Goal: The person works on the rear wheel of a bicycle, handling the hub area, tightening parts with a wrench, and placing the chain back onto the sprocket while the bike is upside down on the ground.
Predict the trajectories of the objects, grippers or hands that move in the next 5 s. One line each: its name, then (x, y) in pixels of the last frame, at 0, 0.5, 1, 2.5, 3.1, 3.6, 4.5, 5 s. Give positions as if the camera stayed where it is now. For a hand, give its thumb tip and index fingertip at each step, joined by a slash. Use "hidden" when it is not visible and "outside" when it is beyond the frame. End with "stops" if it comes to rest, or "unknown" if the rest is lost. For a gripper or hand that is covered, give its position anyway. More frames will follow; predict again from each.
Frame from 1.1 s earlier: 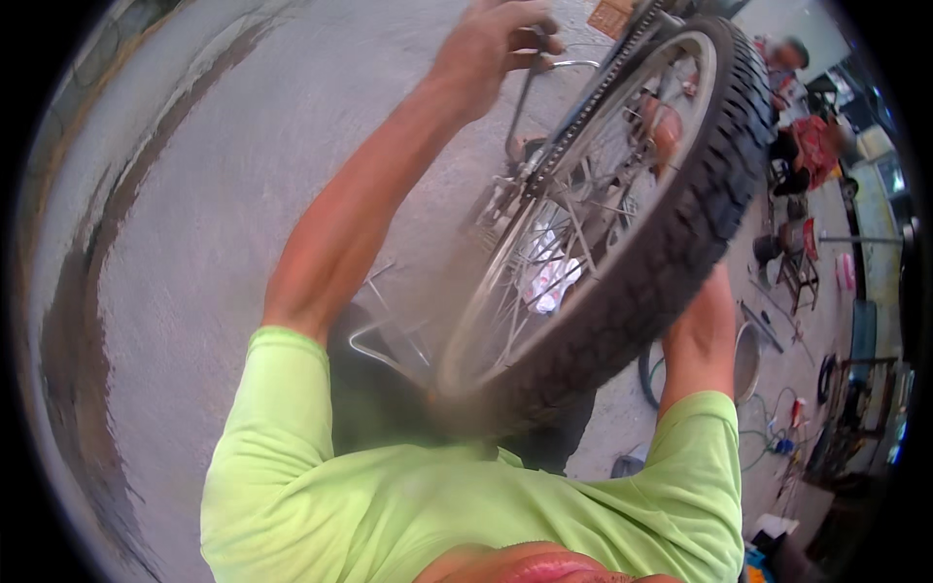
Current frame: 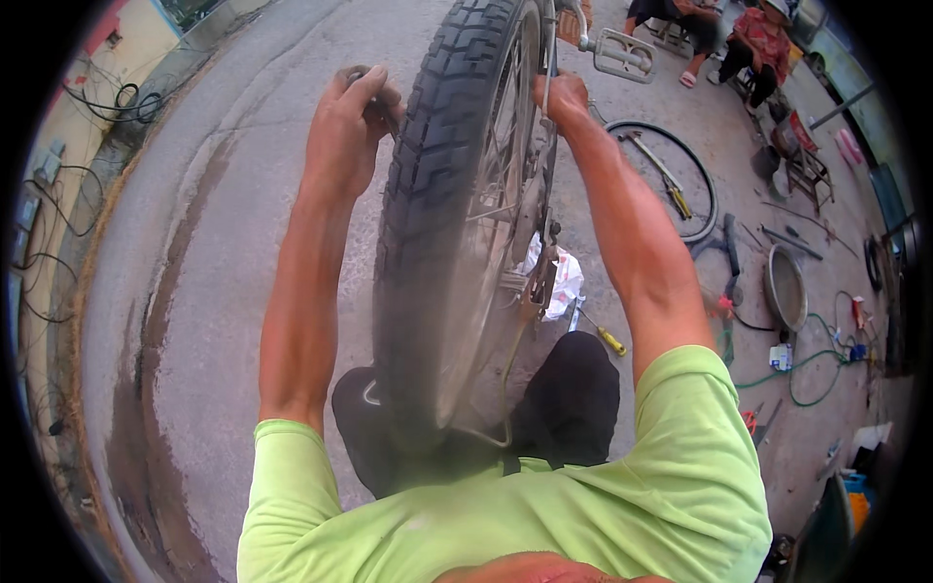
dark metal wrench: (382, 112) hidden hidden (627, 310) (619, 158) (589, 192) (554, 299) (577, 144)
bicycle rear wheel with black tire: (466, 211) (466, 211) (466, 211) (466, 211) (482, 230) (474, 232) (482, 232) (460, 230)
left hand: (377, 74)/(382, 77) (347, 117)/(363, 117) (337, 167)/(355, 161) (622, 452)/(611, 398) (503, 327)/(500, 278) (522, 350)/(505, 286) (534, 348)/(515, 281) (508, 366)/(483, 319)
right hand: (537, 79)/(543, 81) (534, 79)/(540, 80) (534, 82)/(542, 81) (568, 273)/(550, 253) (593, 178)/(586, 173) (570, 205)/(567, 199) (545, 370)/(548, 347) (601, 75)/(595, 71)

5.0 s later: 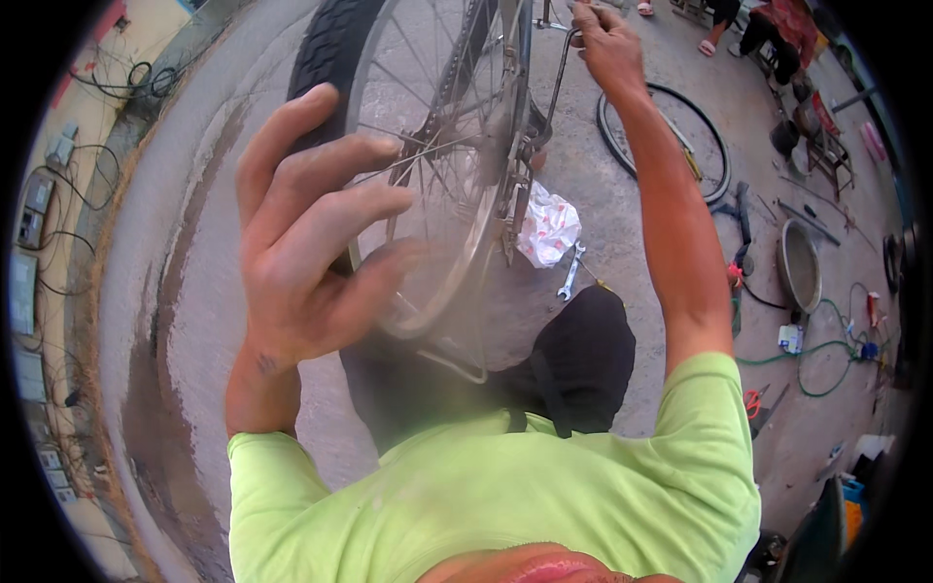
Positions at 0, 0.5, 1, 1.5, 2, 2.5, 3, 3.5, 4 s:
dark metal wrench: (560, 80) (520, 211) (523, 240) (541, 201) (552, 179) (531, 216) (557, 87) (517, 216) (523, 191)
left hand: (413, 241)/(388, 194) (381, 230)/(363, 191) (378, 228)/(369, 191) (422, 389)/(402, 353) (471, 300)/(481, 296) (473, 287)/(479, 303) (474, 277)/(485, 298) (475, 287)/(484, 306) (462, 284)/(476, 304)
right hand: (577, 12)/(576, 11) (528, 240)/(527, 234) (501, 316)/(504, 281) (521, 252)/(537, 228) (503, 252)/(516, 233) (533, 266)/(535, 246) (582, 55)/(578, 37) (514, 306)/(509, 295) (520, 217)/(515, 211)

